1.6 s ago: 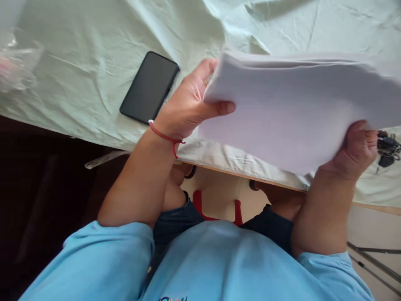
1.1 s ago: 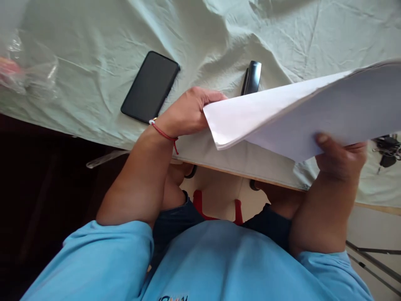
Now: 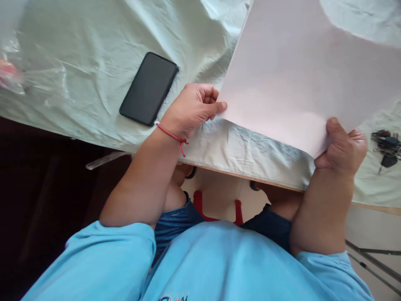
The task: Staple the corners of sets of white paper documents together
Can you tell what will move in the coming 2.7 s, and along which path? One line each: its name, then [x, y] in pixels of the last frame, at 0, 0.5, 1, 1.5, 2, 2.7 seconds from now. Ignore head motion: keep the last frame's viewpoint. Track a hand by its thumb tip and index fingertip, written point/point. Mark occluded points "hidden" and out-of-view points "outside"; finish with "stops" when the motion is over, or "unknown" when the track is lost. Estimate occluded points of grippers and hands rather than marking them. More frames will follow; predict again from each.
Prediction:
stack of white paper sheets: [298, 77] [299, 82] [300, 88] [300, 94] [298, 89] [298, 85]
right hand: [329, 120]/[335, 118] [334, 119]/[342, 126] [331, 119]/[337, 120] [333, 120]/[338, 120] [331, 119]/[333, 124] [331, 118]/[334, 123]

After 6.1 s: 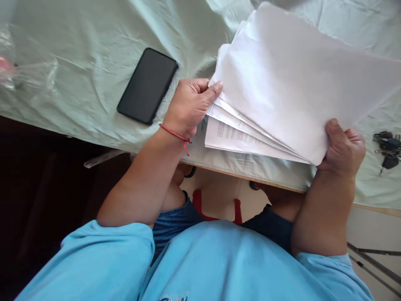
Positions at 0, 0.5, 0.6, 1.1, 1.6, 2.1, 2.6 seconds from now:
stack of white paper sheets: [291, 90] [294, 84] [298, 83] [305, 82] [305, 81] [303, 81] [301, 83]
left hand: [226, 83]/[216, 101] [233, 96]/[222, 97] [234, 104]/[224, 101] [233, 107]/[218, 114] [235, 103]/[216, 109] [235, 90]/[213, 107] [225, 104]/[217, 96]
right hand: [332, 119]/[329, 124] [336, 118]/[334, 122] [340, 117]/[337, 123] [348, 117]/[345, 129] [348, 116]/[344, 124] [346, 116]/[340, 124] [341, 117]/[336, 121]

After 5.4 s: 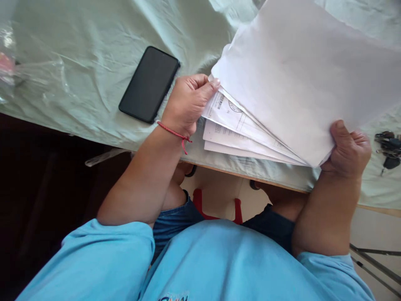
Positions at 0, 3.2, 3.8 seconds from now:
stack of white paper sheets: [294, 85] [299, 93] [284, 147]
left hand: [225, 77]/[211, 83] [218, 91]/[224, 99] [234, 129]/[245, 100]
right hand: [339, 120]/[333, 136] [368, 140]/[357, 129] [362, 139]/[336, 126]

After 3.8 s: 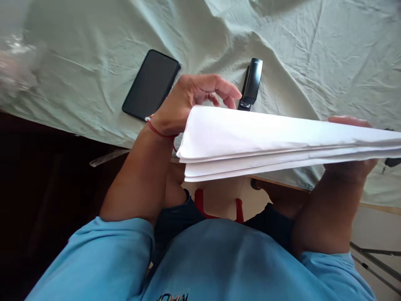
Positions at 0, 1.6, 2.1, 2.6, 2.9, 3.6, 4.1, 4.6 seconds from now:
stack of white paper sheets: [282, 144] [282, 124] [281, 124] [287, 116] [283, 135] [286, 152] [288, 152] [291, 149]
left hand: [231, 126]/[242, 99] [228, 114]/[235, 97] [233, 102]/[238, 89] [239, 77]/[224, 107] [238, 95]/[224, 102] [230, 115]/[228, 121] [233, 116]/[233, 121] [236, 109]/[234, 95]
right hand: [359, 135]/[335, 123] [314, 135]/[325, 128] unknown

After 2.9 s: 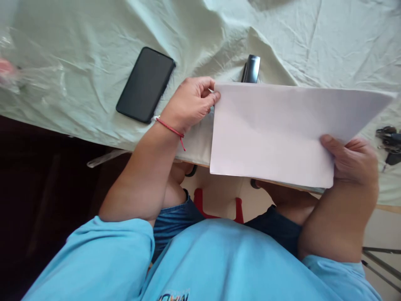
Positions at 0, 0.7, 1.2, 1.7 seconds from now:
stack of white paper sheets: [282, 134] [285, 152] [287, 152] [290, 148]
left hand: [235, 93]/[220, 101] [227, 115]/[226, 120] [230, 115]/[231, 120] [234, 108]/[231, 93]
right hand: [321, 138]/[321, 138] [319, 150]/[318, 152] [328, 143]/[324, 138] [330, 141]/[328, 135]

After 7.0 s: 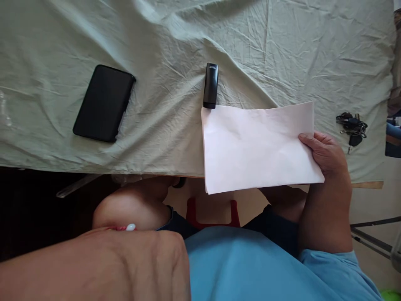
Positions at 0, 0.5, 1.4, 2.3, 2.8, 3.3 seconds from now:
stack of white paper sheets: [261, 147] [253, 163] [237, 108] [241, 105] [245, 105] [242, 99]
right hand: [295, 137]/[295, 136] [291, 140]/[289, 138] [283, 112]/[289, 105] [292, 110]/[295, 107] [296, 111]/[299, 108] [296, 112]/[302, 111]

